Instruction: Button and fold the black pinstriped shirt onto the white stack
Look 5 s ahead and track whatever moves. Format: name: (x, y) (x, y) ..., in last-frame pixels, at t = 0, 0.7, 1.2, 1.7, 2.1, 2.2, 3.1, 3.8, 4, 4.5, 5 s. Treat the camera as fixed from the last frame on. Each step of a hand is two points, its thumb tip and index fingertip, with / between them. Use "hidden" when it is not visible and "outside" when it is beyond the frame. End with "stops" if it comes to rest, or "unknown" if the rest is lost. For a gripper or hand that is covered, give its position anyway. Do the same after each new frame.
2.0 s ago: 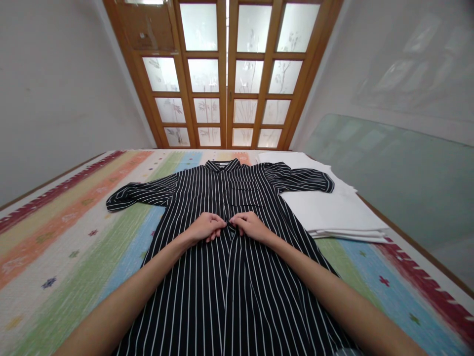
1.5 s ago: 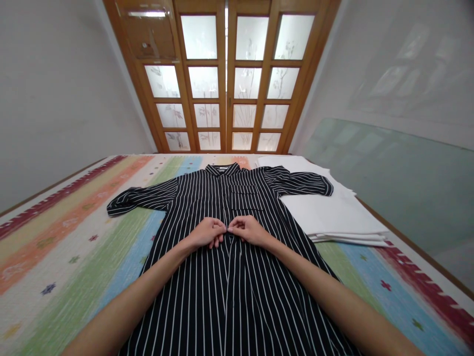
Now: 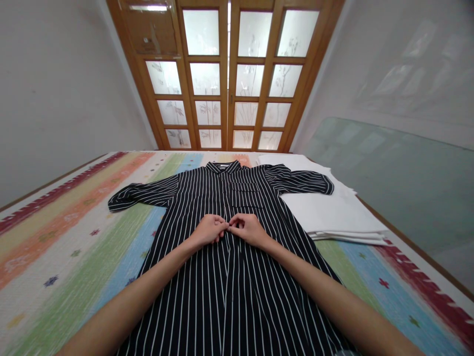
left hand: (227, 225)/(227, 230) (227, 226)/(226, 230) (226, 225)/(224, 228) (223, 234)/(223, 231) (225, 248)/(226, 247) (226, 249)/(226, 251) (229, 260)/(229, 263) (229, 257)/(226, 262) stops
right hand: (229, 228)/(229, 227) (231, 225)/(229, 228) (230, 224)/(229, 227) (228, 240)/(231, 237) (222, 248)/(235, 256) (223, 246)/(235, 255) (238, 255)/(234, 259) (228, 252)/(230, 258) (229, 252)/(230, 257) (230, 250)/(231, 257) (229, 256)/(230, 260)

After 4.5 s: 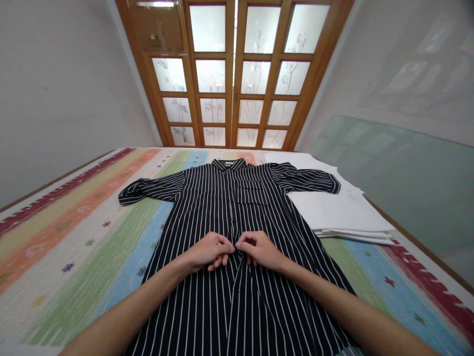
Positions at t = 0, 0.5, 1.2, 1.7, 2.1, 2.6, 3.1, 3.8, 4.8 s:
left hand: (236, 250)/(233, 254) (235, 249)/(232, 254) (235, 248)/(231, 252) (233, 242)/(232, 250) (235, 245)/(235, 250) (235, 242)/(233, 251) (235, 248)/(235, 253) (232, 282)/(233, 281) (240, 295)/(239, 298)
right hand: (237, 244)/(237, 251) (236, 250)/(237, 254) (234, 252)/(235, 246) (235, 252)/(236, 248) (236, 251)/(236, 249) (238, 250)/(234, 248) (239, 253)/(238, 251) (236, 294)/(246, 298) (252, 290)/(246, 295)

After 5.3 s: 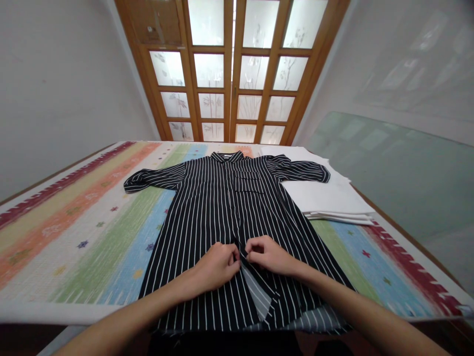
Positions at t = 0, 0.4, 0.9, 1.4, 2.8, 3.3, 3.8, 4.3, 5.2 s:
right hand: (250, 259)/(249, 261) (246, 263)/(246, 264) (241, 262)/(241, 265) (256, 250)/(256, 254) (244, 262)/(241, 261) (243, 265)/(240, 261) (246, 264)/(243, 266) (246, 264)/(241, 261) (245, 262)/(241, 259)

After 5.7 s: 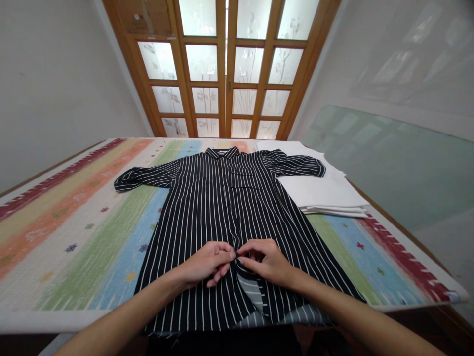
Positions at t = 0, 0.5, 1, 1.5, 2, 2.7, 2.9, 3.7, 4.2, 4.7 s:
left hand: (238, 254)/(234, 261) (238, 253)/(235, 261) (242, 257)/(237, 262) (241, 256)/(237, 265) (241, 255)/(236, 263) (236, 256)/(236, 261) (232, 270)/(227, 274) (238, 313)/(234, 308) (232, 322)/(234, 324) (229, 246)/(229, 248)
right hand: (240, 260)/(237, 258) (239, 261)/(236, 258) (239, 262)/(235, 259) (238, 262)/(235, 259) (240, 261)/(236, 257) (239, 261)/(235, 258) (240, 259)/(235, 259) (234, 262)/(231, 258) (232, 265)/(235, 263) (260, 319)/(261, 315)

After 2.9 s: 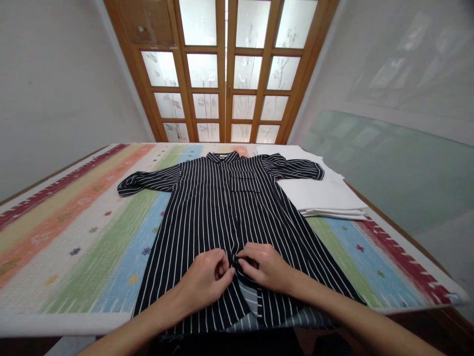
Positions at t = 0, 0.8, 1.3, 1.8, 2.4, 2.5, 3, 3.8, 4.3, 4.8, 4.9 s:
left hand: (233, 272)/(228, 276) (240, 315)/(235, 310) (234, 324)/(236, 326) (230, 248)/(230, 251) (237, 242)/(240, 223) (239, 241)/(239, 224) (239, 240)/(239, 217) (239, 249)/(238, 216) (239, 259)/(242, 217) (242, 273)/(250, 227) unknown
right hand: (241, 262)/(236, 262) (235, 264)/(232, 261) (234, 268)/(236, 266) (261, 321)/(262, 317) (283, 247)/(294, 249) (293, 238)/(303, 240) (311, 234)/(317, 242) (297, 215)/(303, 220) (306, 216)/(314, 221) (310, 218)/(324, 228) (308, 212)/(318, 221)

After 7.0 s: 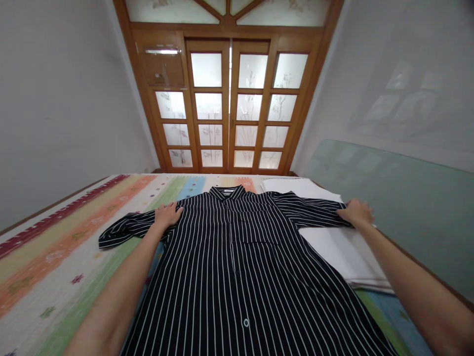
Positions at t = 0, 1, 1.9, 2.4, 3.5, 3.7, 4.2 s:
left hand: (182, 208)/(176, 203) (185, 202)/(183, 201) (188, 198)/(187, 201) stops
right hand: (340, 208)/(347, 204) (273, 198)/(275, 197) (271, 196)/(271, 197) (268, 193)/(268, 187) (248, 190)/(247, 192) (250, 188)/(248, 187) (246, 197)/(258, 192)

